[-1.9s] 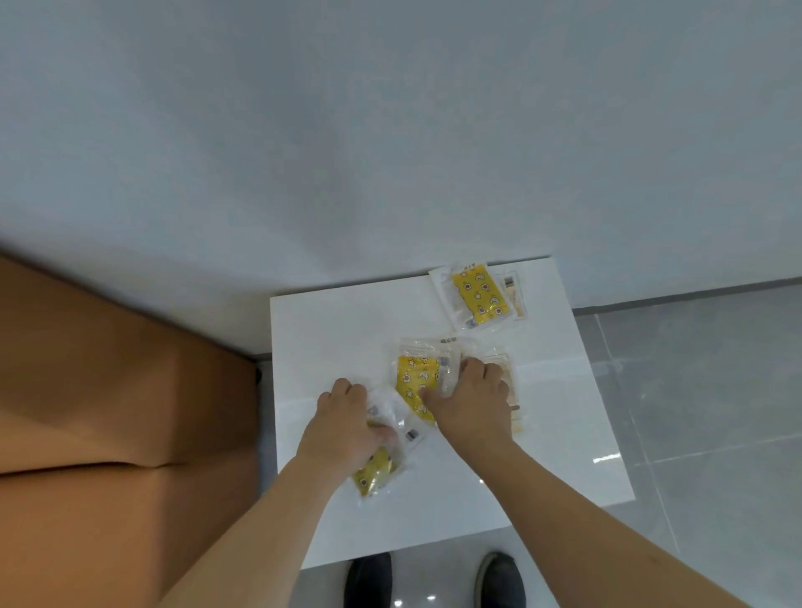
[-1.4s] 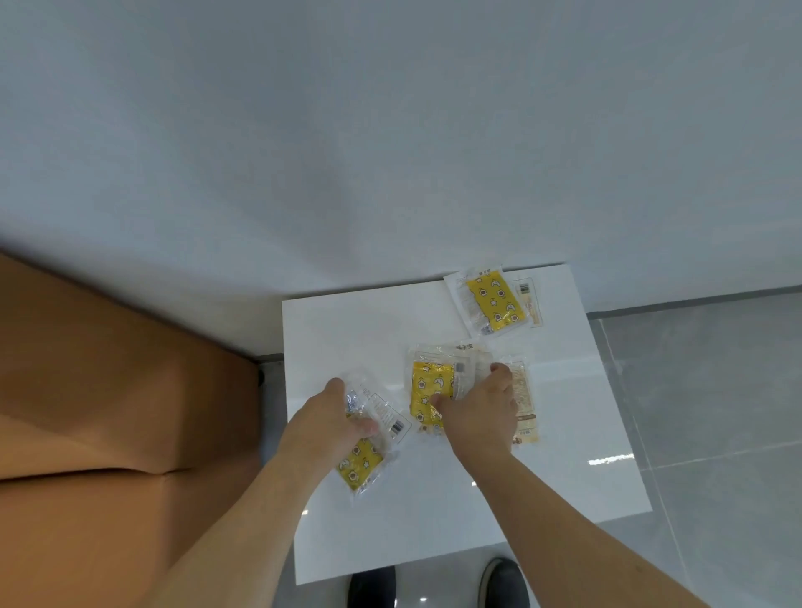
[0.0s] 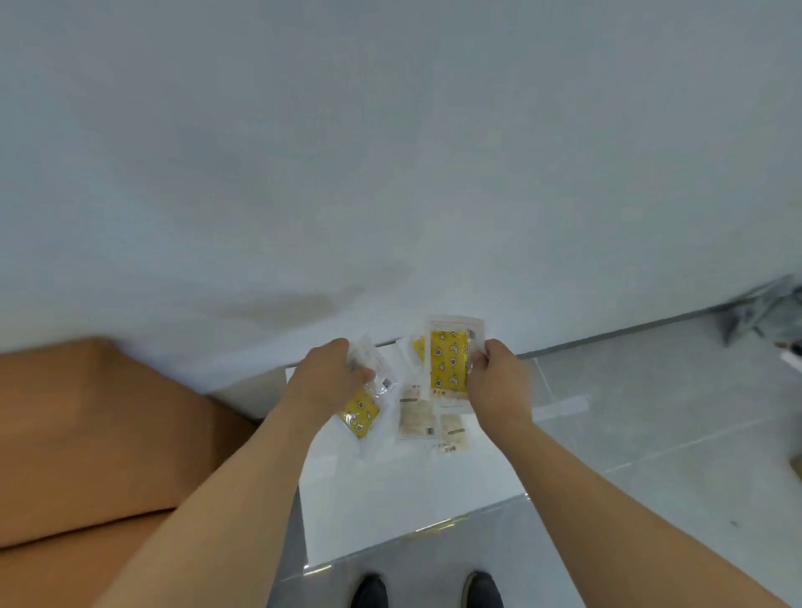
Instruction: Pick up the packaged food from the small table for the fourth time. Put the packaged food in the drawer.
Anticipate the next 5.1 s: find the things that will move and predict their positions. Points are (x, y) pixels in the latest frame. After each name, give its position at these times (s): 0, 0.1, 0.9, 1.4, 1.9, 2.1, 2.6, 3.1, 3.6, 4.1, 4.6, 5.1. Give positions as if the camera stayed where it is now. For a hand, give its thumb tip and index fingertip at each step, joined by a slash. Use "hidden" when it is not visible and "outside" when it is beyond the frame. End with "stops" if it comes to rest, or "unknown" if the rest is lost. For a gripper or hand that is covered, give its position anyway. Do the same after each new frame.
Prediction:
bunch of yellow snack packets: (367, 399) (394, 371) hidden hidden hidden hidden hidden hidden hidden hidden hidden hidden
bunch of yellow snack packets: (451, 361) (500, 345) hidden hidden hidden hidden hidden hidden hidden hidden hidden hidden
left hand: (369, 370)/(345, 372) (397, 332)/(369, 333) unknown
right hand: (485, 355)/(480, 371) (538, 337)/(535, 358) unknown

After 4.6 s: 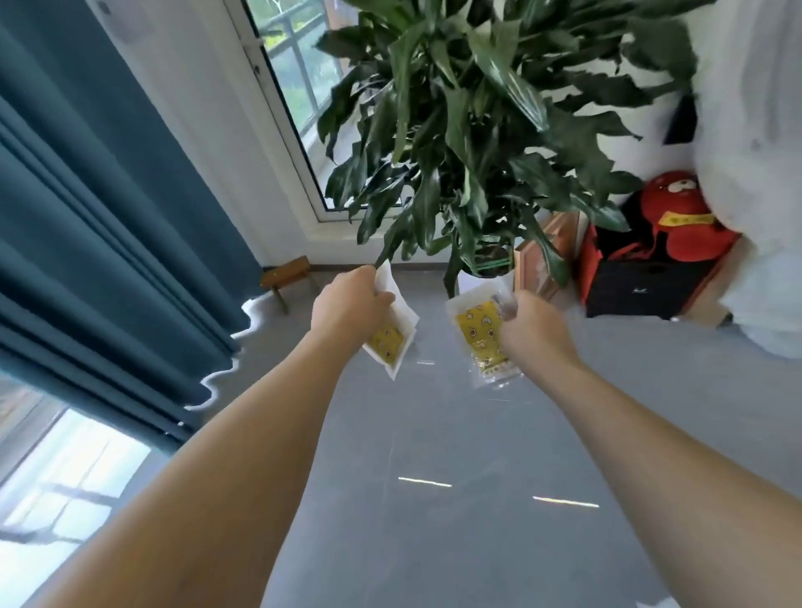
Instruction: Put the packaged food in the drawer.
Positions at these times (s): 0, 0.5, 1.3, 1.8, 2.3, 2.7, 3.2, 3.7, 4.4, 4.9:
bunch of yellow snack packets: (391, 331) (561, 263) (772, 289) outside outside outside outside outside outside hidden
bunch of yellow snack packets: (485, 333) (636, 297) outside outside outside outside outside outside outside outside
left hand: (384, 289)/(375, 292) (566, 230)/(553, 230) (796, 267)/(784, 261) outside outside outside outside outside outside outside
right hand: (514, 318)/(506, 315) (682, 275)/(669, 277) outside outside outside outside outside outside outside outside

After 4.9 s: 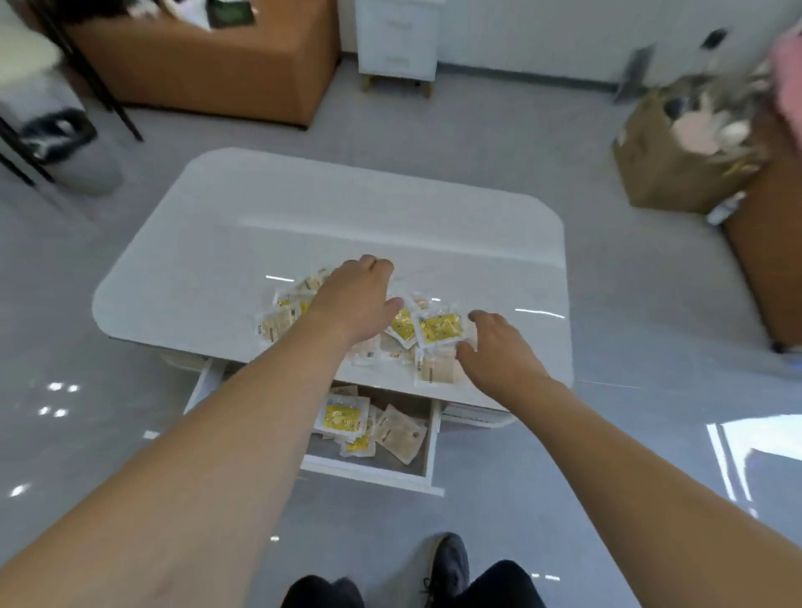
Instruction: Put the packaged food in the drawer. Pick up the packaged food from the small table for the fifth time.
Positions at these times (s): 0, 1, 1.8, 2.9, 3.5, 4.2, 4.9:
left hand: (401, 293)/(387, 263) outside outside outside outside outside outside
right hand: (465, 339)/(473, 312) outside outside outside outside outside outside

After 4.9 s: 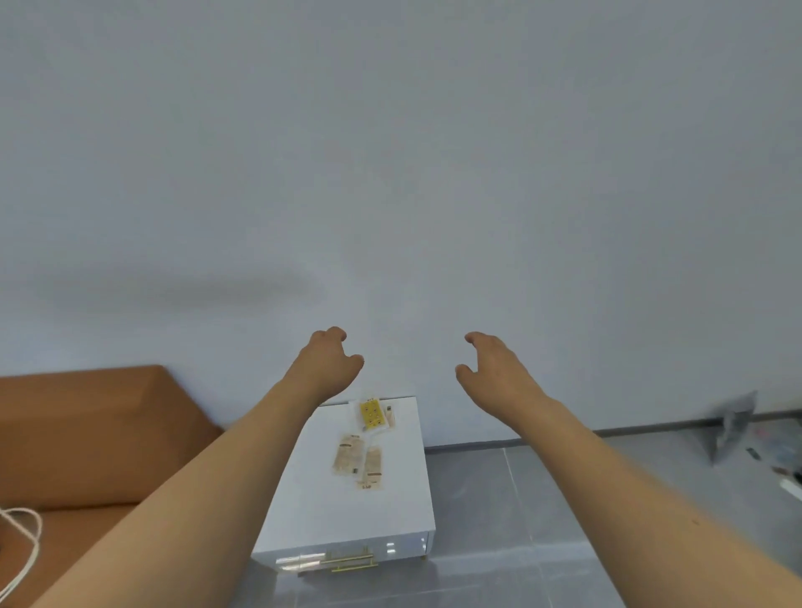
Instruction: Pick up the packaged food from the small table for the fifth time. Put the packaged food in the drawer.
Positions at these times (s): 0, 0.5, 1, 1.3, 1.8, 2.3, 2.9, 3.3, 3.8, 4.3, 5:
bunch of beige and yellow snack packets: (358, 460) (358, 460) (358, 459) (347, 450) (332, 446) (332, 438) (390, 364) (680, 396) outside hidden hidden
bunch of yellow snack packets: (372, 414) (372, 414) (372, 414) (369, 415) (378, 420) (383, 427) (476, 385) outside outside hidden hidden
left hand: (358, 355)/(341, 332) (368, 433)/(344, 421) (363, 461)/(354, 435) (350, 468)/(348, 434) (333, 463)/(339, 432) (334, 448)/(335, 429) (400, 354)/(400, 355) (657, 383)/(673, 363) outside unknown
right hand: (462, 363)/(469, 333) (402, 393)/(412, 381) (371, 413)/(389, 400) (364, 420)/(388, 400) (373, 426)/(390, 416) (382, 434)/(388, 426) (474, 395)/(486, 381) outside outside unknown

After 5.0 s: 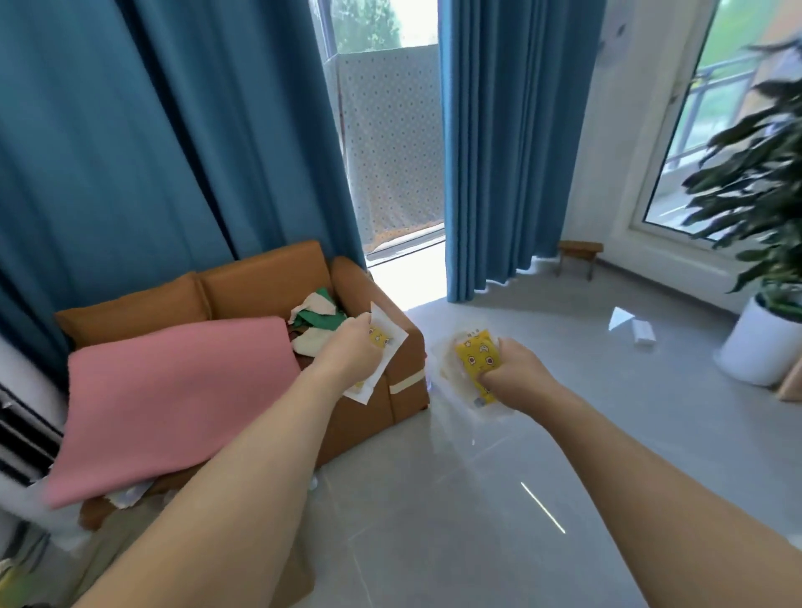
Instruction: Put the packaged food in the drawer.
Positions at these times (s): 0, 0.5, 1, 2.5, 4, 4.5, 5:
bunch of beige and yellow snack packets: (377, 350) (513, 253) (624, 234) outside outside outside outside
bunch of yellow snack packets: (475, 365) (581, 282) (697, 261) outside outside outside outside
left hand: (363, 340)/(370, 324) (504, 250)/(511, 245) (619, 228)/(624, 228) outside outside outside outside
right hand: (489, 377)/(481, 366) (587, 286)/(588, 278) (703, 262)/(711, 257) outside outside outside outside

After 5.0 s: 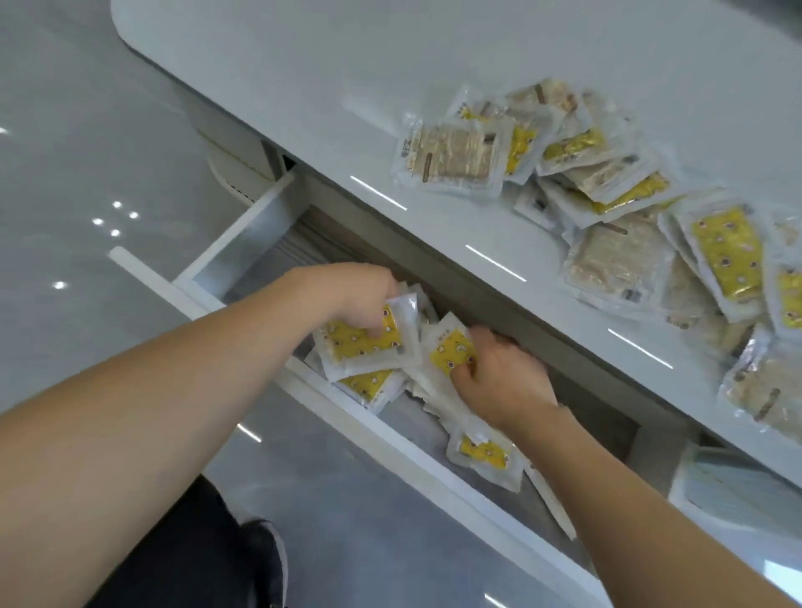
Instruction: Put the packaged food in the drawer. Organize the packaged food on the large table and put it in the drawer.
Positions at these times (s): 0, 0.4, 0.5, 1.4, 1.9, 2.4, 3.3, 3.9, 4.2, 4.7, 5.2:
bunch of beige and yellow snack packets: (366, 336) (356, 354) (356, 352) (350, 347) (350, 347) (350, 347) (350, 347) (350, 347) (350, 347) hidden hidden
bunch of yellow snack packets: (449, 360) (431, 376) (429, 378) (450, 389) (450, 389) (450, 389) (450, 389) (450, 389) hidden hidden hidden
bunch of beige and yellow snack packets: (460, 154) (460, 154) (460, 154) (460, 154) (494, 125) (466, 102) (461, 90) (533, 312) (475, 383) (480, 376) (480, 376)
bunch of beige and yellow snack packets: (564, 125) (564, 125) (564, 125) (564, 125) (559, 133) (530, 125) (503, 93) (575, 400) (549, 453) stops
pair of yellow snack packets: (752, 270) (752, 270) (752, 270) (752, 270) (752, 270) (752, 270) (752, 270) (752, 270) (752, 270) (752, 270) outside
clear packet of beige snacks: (767, 389) (767, 389) (767, 389) (767, 389) (767, 389) (767, 389) (767, 389) (767, 389) (767, 389) (767, 389) outside
left hand: (381, 337)/(383, 324) (372, 360)/(385, 348) (373, 361)/(390, 343) (458, 177)/(486, 161) (503, 166)/(473, 91) (465, 103)/(421, 77) (414, 93)/(403, 88) (537, 319)/(510, 314) (514, 379)/(512, 381) (778, 290)/outside outside
right hand: (461, 357)/(470, 339) (441, 363)/(448, 342) (441, 363)/(445, 345) (589, 198)/(590, 169) (561, 105)/(581, 91) (532, 87)/(573, 95) (509, 58)/(514, 65) (602, 399)/(587, 399) (612, 444)/(597, 420) outside outside

